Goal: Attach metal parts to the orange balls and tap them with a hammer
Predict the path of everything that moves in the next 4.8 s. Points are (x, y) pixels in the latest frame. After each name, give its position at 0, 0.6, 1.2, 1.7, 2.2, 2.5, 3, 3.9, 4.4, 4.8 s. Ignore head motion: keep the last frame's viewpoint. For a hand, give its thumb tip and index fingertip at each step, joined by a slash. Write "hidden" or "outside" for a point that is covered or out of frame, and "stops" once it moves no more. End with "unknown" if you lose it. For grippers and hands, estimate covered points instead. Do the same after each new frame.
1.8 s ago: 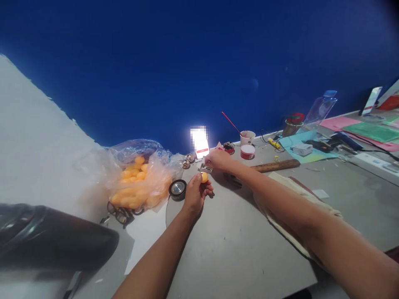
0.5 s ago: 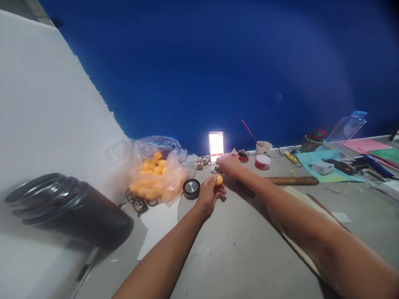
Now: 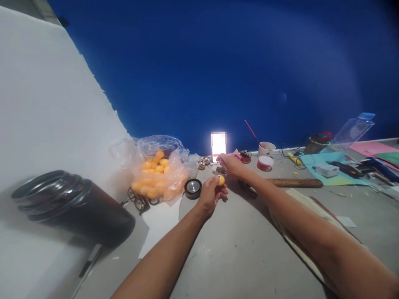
orange ball: (221, 180) (217, 191) (218, 192) (218, 193) (218, 192) (218, 183) (219, 180) stops
left hand: (221, 176)/(222, 180) (225, 181)/(220, 182) (225, 183)/(219, 186) (227, 182)/(220, 184) (224, 178)/(221, 183) (224, 189)/(220, 177) (225, 184)/(219, 171) (227, 183)/(221, 173) stops
right hand: (223, 163)/(217, 162) (221, 179)/(220, 181) (220, 184)/(220, 185) (223, 181)/(218, 181) (223, 180)/(220, 181) (225, 174)/(224, 174) (225, 176)/(223, 174) (225, 176)/(222, 176) (224, 178)/(222, 177) (224, 180)/(221, 179)

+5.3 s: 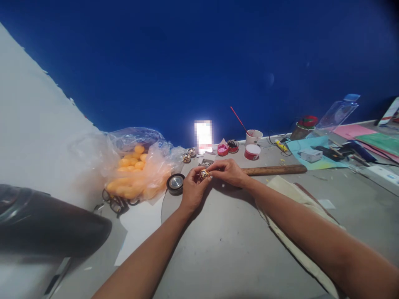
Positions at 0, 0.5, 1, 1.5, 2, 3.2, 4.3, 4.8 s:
right hand: (209, 173)/(205, 174) (210, 173)/(205, 175) (209, 175)/(203, 177) (210, 174)/(202, 175) (209, 175)/(209, 176) (209, 176)/(213, 176) (212, 178)/(214, 179) (211, 178)/(215, 179)

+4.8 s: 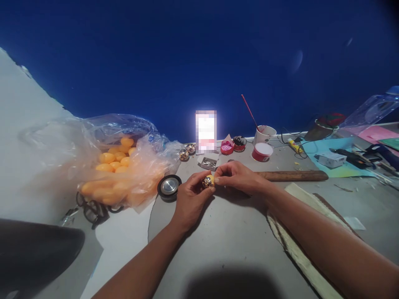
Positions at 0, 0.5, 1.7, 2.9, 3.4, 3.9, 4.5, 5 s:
orange ball: (210, 180) (211, 182) (211, 181) (209, 186) (206, 181) (209, 182) (208, 183) (211, 188)
claw hammer with wooden handle: (277, 176) (277, 176) (277, 176) (277, 176) (277, 176) (279, 176) (284, 190) (284, 198)
left hand: (215, 188)/(212, 173) (216, 189)/(213, 175) (218, 189)/(214, 173) (213, 183)/(215, 176) (215, 189)/(210, 171) (216, 189)/(215, 173) (214, 190)/(216, 172) (218, 194)/(224, 188)
right hand: (213, 184)/(217, 185) (210, 184)/(218, 185) (211, 185)/(218, 181) (282, 82)/(274, 114) (247, 176)/(243, 170) (242, 178)/(242, 173) (237, 179)/(237, 174) (231, 190)/(232, 185)

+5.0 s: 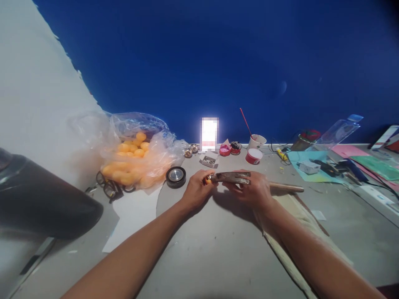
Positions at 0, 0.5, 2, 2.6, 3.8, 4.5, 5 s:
right hand: (226, 180)/(227, 177) (228, 178)/(229, 176) (231, 176)/(234, 175) (230, 178)/(235, 178) (229, 178)/(234, 178) (230, 177)/(236, 177) (230, 179)/(232, 177)

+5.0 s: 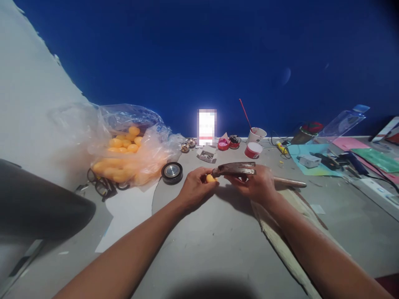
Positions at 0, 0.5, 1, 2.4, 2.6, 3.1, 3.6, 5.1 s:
left hand: (216, 183)/(219, 176) (216, 185)/(218, 174) (214, 184)/(217, 174) (214, 186)/(216, 175) (214, 185)/(214, 175) (215, 185)/(216, 174) (214, 185)/(215, 172) (214, 183)/(215, 162)

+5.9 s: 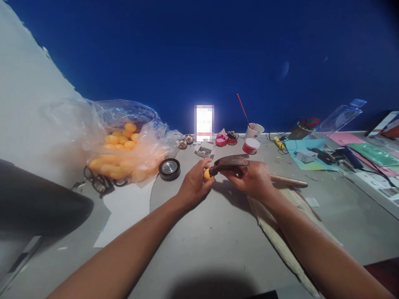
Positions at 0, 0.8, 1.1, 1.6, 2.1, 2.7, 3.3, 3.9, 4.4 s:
orange ball: (208, 174) (206, 173) (207, 172) (206, 166) (210, 170) (212, 174) (210, 177) (207, 169) (199, 167)
small ornate metal cap: hidden (209, 172) (208, 170) (206, 165) (211, 165) (213, 171) hidden hidden (199, 163)
claw hammer with wooden handle: (262, 174) (263, 173) (266, 172) (271, 173) stops
left hand: (211, 180)/(213, 160) (211, 178)/(208, 160) (211, 177)/(212, 166) (211, 169)/(211, 163) (211, 166)/(211, 162) (221, 176)/(219, 168) (207, 161)/(205, 164) (212, 169)/(214, 166) (200, 154)/(203, 161)
right hand: (224, 170)/(227, 169) (224, 169)/(228, 168) (227, 164)/(234, 164) (237, 165)/(235, 161) (229, 161)/(230, 156) (213, 179)/(209, 169) (218, 174)/(210, 167) (225, 165)/(220, 164) (227, 157)/(225, 160)

